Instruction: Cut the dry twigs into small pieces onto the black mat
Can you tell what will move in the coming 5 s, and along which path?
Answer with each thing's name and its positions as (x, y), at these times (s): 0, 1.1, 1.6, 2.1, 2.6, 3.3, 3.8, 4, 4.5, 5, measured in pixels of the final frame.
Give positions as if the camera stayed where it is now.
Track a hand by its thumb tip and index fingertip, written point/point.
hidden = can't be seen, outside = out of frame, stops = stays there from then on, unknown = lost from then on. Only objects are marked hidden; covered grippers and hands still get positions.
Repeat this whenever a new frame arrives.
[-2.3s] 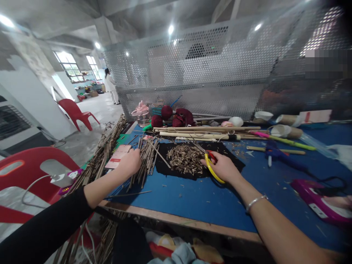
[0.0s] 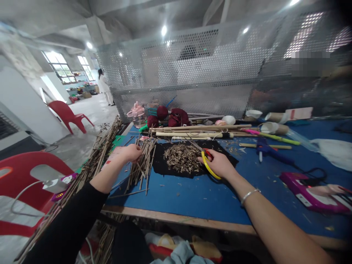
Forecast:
scissors with yellow and red handles: (205, 156) (217, 159) (244, 169) stops
small bunch of dry twigs: (137, 147) (172, 145) (178, 144) (178, 143) (187, 146) (208, 159) (208, 156) (199, 168) (202, 174) (190, 161)
left hand: (142, 153)/(141, 156) (172, 147)/(172, 147) (173, 151)/(175, 150) (173, 149)/(176, 148) (178, 152)/(176, 142) (146, 166)/(147, 162) (182, 178)/(180, 179) (141, 156)/(139, 160) (139, 151)/(138, 150) (187, 160)/(188, 156)
right hand: (200, 159)/(204, 157) (217, 163)/(223, 160) (190, 143)/(188, 142) (185, 142)/(185, 145) (194, 139)/(191, 140) (213, 143)/(212, 145) (219, 148)/(219, 150) (224, 157)/(222, 158) (226, 161)/(224, 163) (202, 160)/(205, 163)

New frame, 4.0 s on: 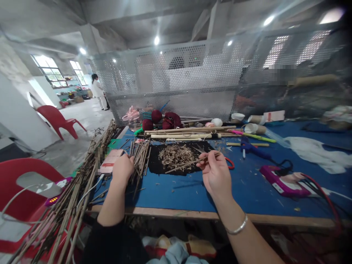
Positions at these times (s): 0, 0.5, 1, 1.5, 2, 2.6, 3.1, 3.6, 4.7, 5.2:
scissors with yellow and red handles: (227, 163) (227, 163) (227, 163) (227, 163) (208, 158) (202, 145) (192, 153) (191, 155) stops
small bunch of dry twigs: (190, 164) (192, 169) (182, 158) (174, 152) (174, 157) (176, 163) (184, 170) stops
left hand: (137, 157)/(135, 161) (134, 153)/(134, 152) (179, 158)/(180, 155) (178, 146)/(180, 150) (177, 152)/(176, 153) (179, 152)/(175, 153) (188, 161)/(183, 162) stops
right hand: (209, 152)/(209, 154) (211, 155)/(210, 157) (192, 157)/(195, 159) (193, 160)/(198, 152) (210, 162)/(213, 155) (193, 147)/(195, 143) (184, 161)/(186, 150) (182, 162)/(184, 153) (181, 163)/(184, 149) (182, 162)/(184, 154)

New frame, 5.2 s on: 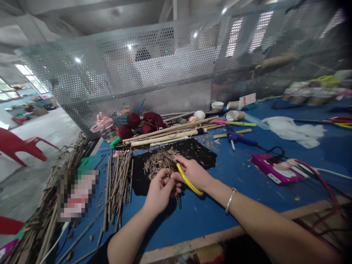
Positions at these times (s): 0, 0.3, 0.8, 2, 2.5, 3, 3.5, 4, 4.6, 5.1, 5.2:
small bunch of dry twigs: (176, 191) (175, 190) (174, 191) (171, 191) (172, 190) (170, 190) (169, 190) (169, 189) (169, 190) (168, 186) (168, 186)
left hand: (178, 177)/(173, 177) (176, 176)/(172, 174) (176, 176)/(172, 175) (174, 178)/(171, 174) (173, 177)/(171, 172) (172, 177)/(171, 172) (172, 177)/(170, 173) (171, 173)/(168, 169) (170, 174)/(170, 169) (168, 172)/(166, 164) (169, 173)/(168, 164)
right hand: (172, 176)/(173, 163) (171, 173)/(173, 162) (170, 177)/(172, 164) (168, 177)/(170, 166) (169, 177)/(170, 160) (167, 180)/(169, 159) (168, 177)/(171, 168) (169, 177)/(170, 163) (166, 182)/(167, 166) (167, 178)/(170, 163) (167, 179)/(169, 163)

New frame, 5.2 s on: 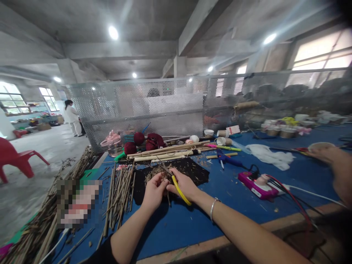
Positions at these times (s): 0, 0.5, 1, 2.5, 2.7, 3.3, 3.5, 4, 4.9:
left hand: (169, 179)/(168, 174) (169, 179)/(166, 179) (167, 177)/(165, 175) (170, 179)/(170, 181) (172, 180)/(171, 181) (168, 178)/(168, 180) stops

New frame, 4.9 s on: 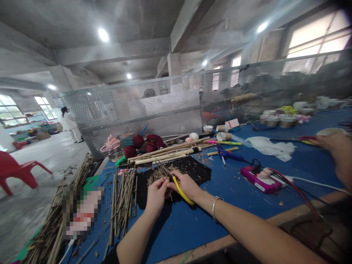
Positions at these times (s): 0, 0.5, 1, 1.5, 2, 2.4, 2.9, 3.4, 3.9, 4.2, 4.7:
small bunch of dry twigs: (169, 188) (167, 181) (168, 186) (168, 186) (167, 180) (168, 175) stops
left hand: (170, 180)/(171, 181) (169, 180)/(170, 181) (169, 180)/(170, 180) (168, 179)/(169, 180) (168, 178)/(170, 179) (168, 172)/(171, 174) (167, 177)/(170, 178) (165, 175)/(168, 175) (167, 175)/(167, 173) (166, 174)/(167, 172) unknown
right hand: (168, 185)/(170, 178) (168, 190)/(170, 174) (168, 186)/(170, 179) (168, 188)/(171, 176) (168, 187)/(170, 177) (169, 181)/(171, 172) (168, 185)/(169, 175) (168, 183)/(170, 177) (169, 181)/(171, 170) (170, 182)/(171, 170) (168, 182)/(170, 174)

